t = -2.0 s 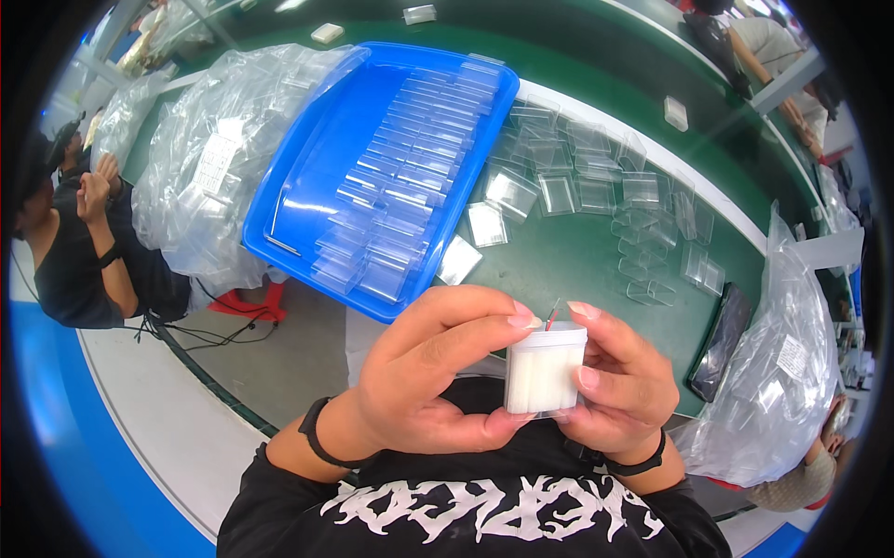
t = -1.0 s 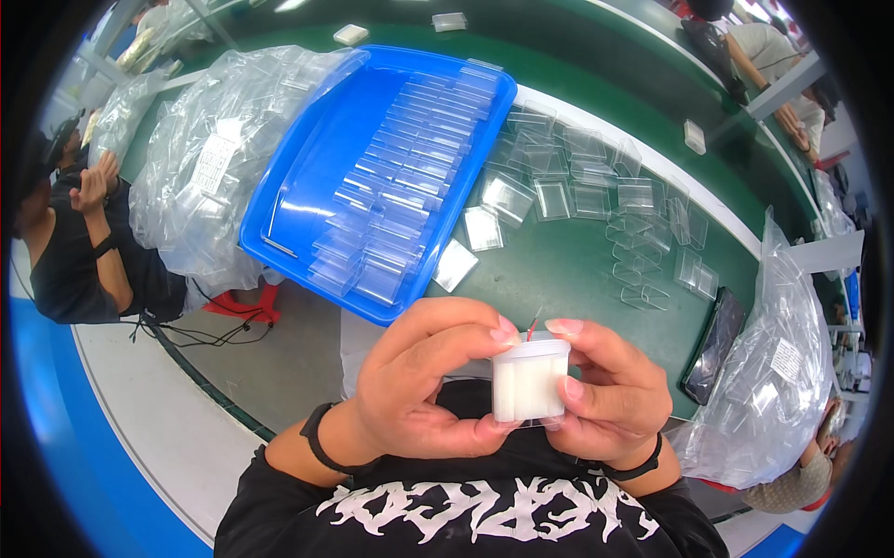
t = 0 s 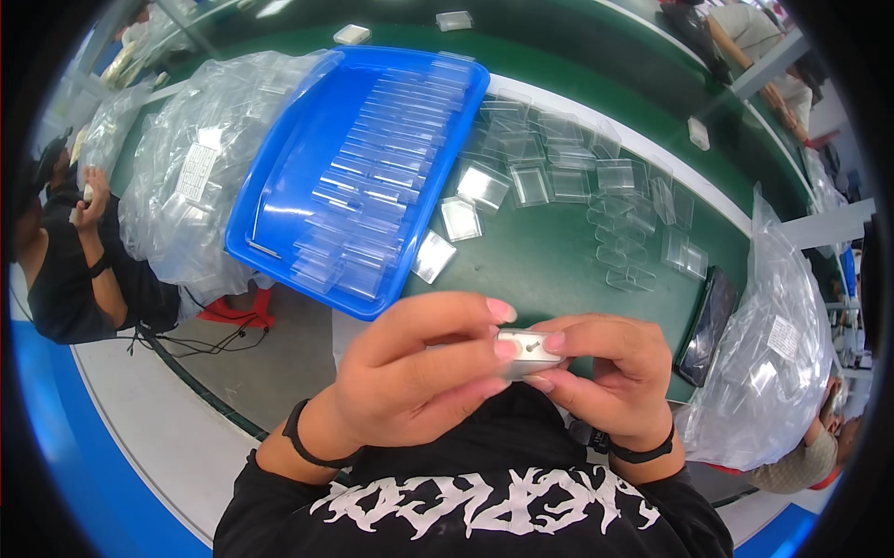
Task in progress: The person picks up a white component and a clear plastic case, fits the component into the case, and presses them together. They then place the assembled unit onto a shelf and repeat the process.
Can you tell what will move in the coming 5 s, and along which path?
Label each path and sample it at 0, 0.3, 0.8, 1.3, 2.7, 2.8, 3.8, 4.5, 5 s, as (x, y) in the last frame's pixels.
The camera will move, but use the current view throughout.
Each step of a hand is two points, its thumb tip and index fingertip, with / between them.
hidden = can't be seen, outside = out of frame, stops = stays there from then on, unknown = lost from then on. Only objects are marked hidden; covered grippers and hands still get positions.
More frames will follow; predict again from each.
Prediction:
white component in clear plastic case: (527, 353) (518, 373) (514, 381) (628, 186) (749, 147) stops
left hand: (496, 384)/(504, 346) (502, 414)/(512, 345) (500, 420)/(508, 344) (486, 368)/(492, 292) (399, 317)/(411, 304) (413, 332)/(431, 321) (659, 295)/(663, 258) (630, 302)/(631, 240) (564, 310)/(563, 224)
right hand: (537, 373)/(542, 335) (536, 413)/(539, 333) (529, 425)/(526, 337) (668, 231)/(683, 165) unknown

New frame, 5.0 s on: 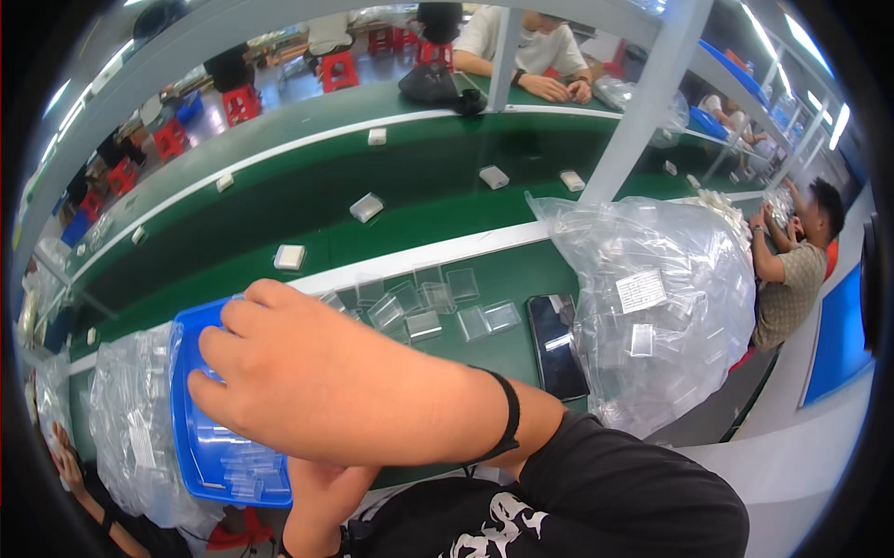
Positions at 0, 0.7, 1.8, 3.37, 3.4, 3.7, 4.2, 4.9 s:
left hand: (385, 443)/(347, 392) outside/(405, 520) outside/(265, 554) outside outside outside outside outside
right hand: (258, 406)/(247, 390) (367, 549)/(340, 549) (295, 515)/(348, 494) outside outside outside outside outside

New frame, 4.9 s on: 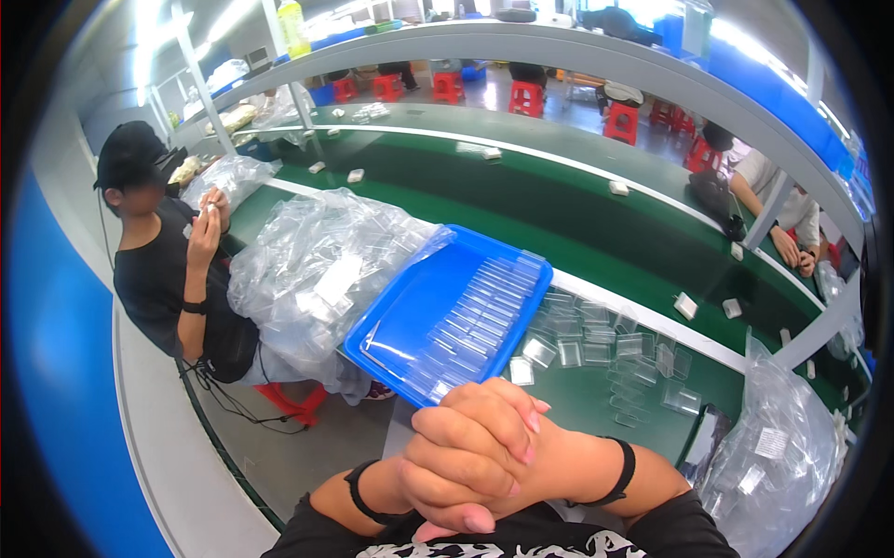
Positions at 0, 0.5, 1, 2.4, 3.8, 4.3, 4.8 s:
left hand: (490, 535)/(496, 480) (506, 530)/(544, 431) (423, 538)/(511, 508) (277, 497)/(366, 498) (399, 376)/(380, 377) (537, 477)/(572, 360) (566, 503)/(620, 393)
right hand: (436, 531)/(385, 484) (471, 544)/(426, 497) (439, 540)/(393, 481) (294, 545)/(258, 447) (531, 423)/(541, 431) (515, 501)/(592, 393) (556, 499)/(627, 390)

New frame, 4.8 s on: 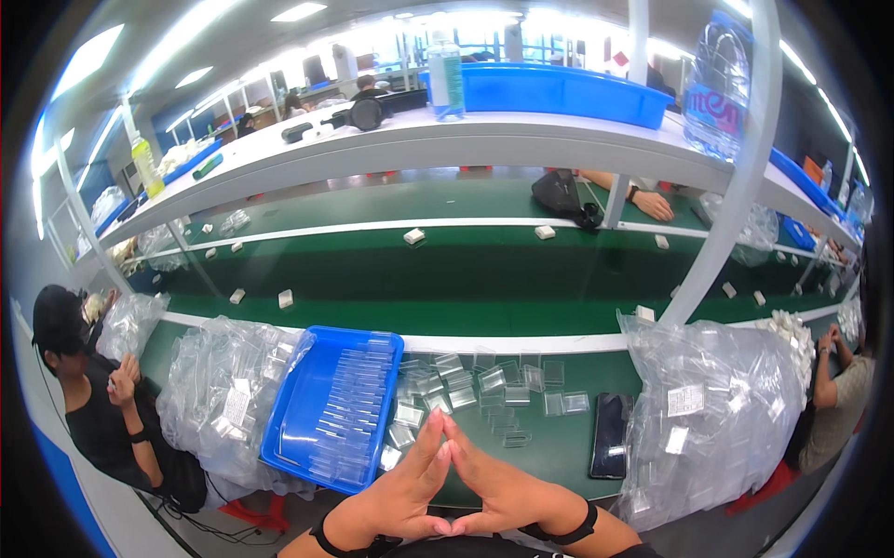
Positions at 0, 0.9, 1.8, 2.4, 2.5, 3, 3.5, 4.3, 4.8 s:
left hand: (456, 533)/(448, 442) (459, 488)/(458, 468) (346, 499)/(337, 498) (353, 484)/(348, 479) (353, 479)/(347, 473) (381, 499)/(391, 489) (375, 510)/(395, 499) (392, 511)/(403, 508) (395, 508)/(403, 501)
right hand: (448, 532)/(450, 440) (468, 485)/(463, 468) (344, 491)/(329, 470) (354, 477)/(341, 457) (351, 472)/(338, 452) (370, 489)/(345, 470) (375, 508)/(333, 489) (390, 510)/(332, 490) (386, 500)/(339, 487)

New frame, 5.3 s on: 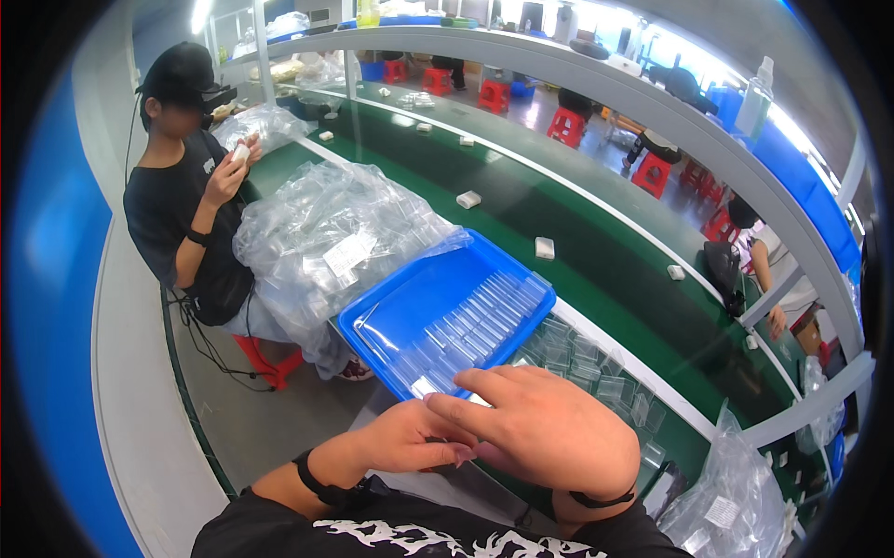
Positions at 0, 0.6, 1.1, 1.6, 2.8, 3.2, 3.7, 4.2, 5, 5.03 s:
left hand: (465, 455)/(474, 451) (452, 443)/(445, 414) (452, 457)/(405, 402) (435, 434)/(433, 401) (438, 410)/(451, 393) (440, 417)/(451, 400) (439, 416)/(449, 405) (433, 422)/(439, 401) stops
right hand: (480, 449)/(442, 404) (472, 439)/(443, 383) (474, 440)/(446, 405) (475, 446)/(456, 411) (473, 464)/(469, 418) (476, 481)/(463, 426) (475, 497)/(456, 434) (479, 487)/(449, 426) (486, 484)/(455, 426) (486, 484)/(456, 426)

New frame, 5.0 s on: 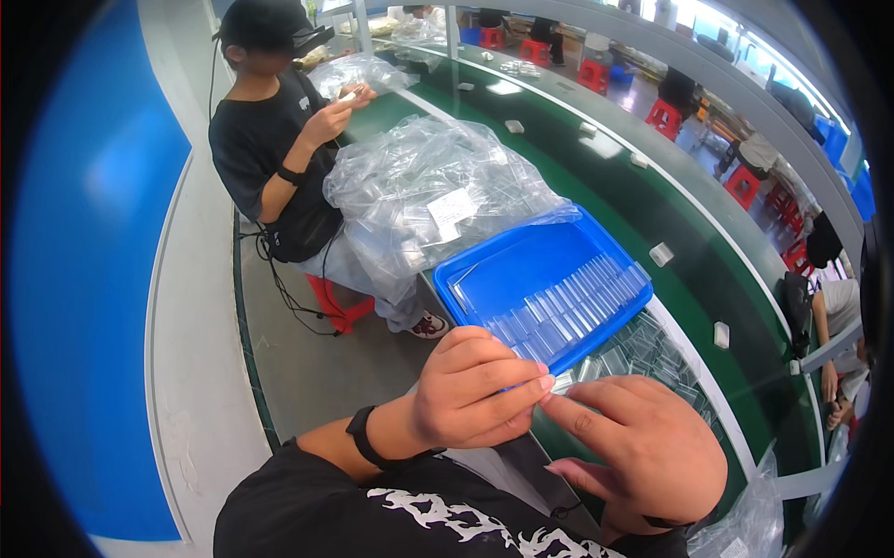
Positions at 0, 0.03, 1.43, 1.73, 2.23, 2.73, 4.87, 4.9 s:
right hand: (567, 472)/(557, 407) (566, 471)/(557, 407) (556, 473)/(553, 401) (553, 472)/(551, 397) (555, 471)/(556, 396) (556, 470)/(558, 393) (551, 473)/(539, 394) (550, 474)/(538, 394)

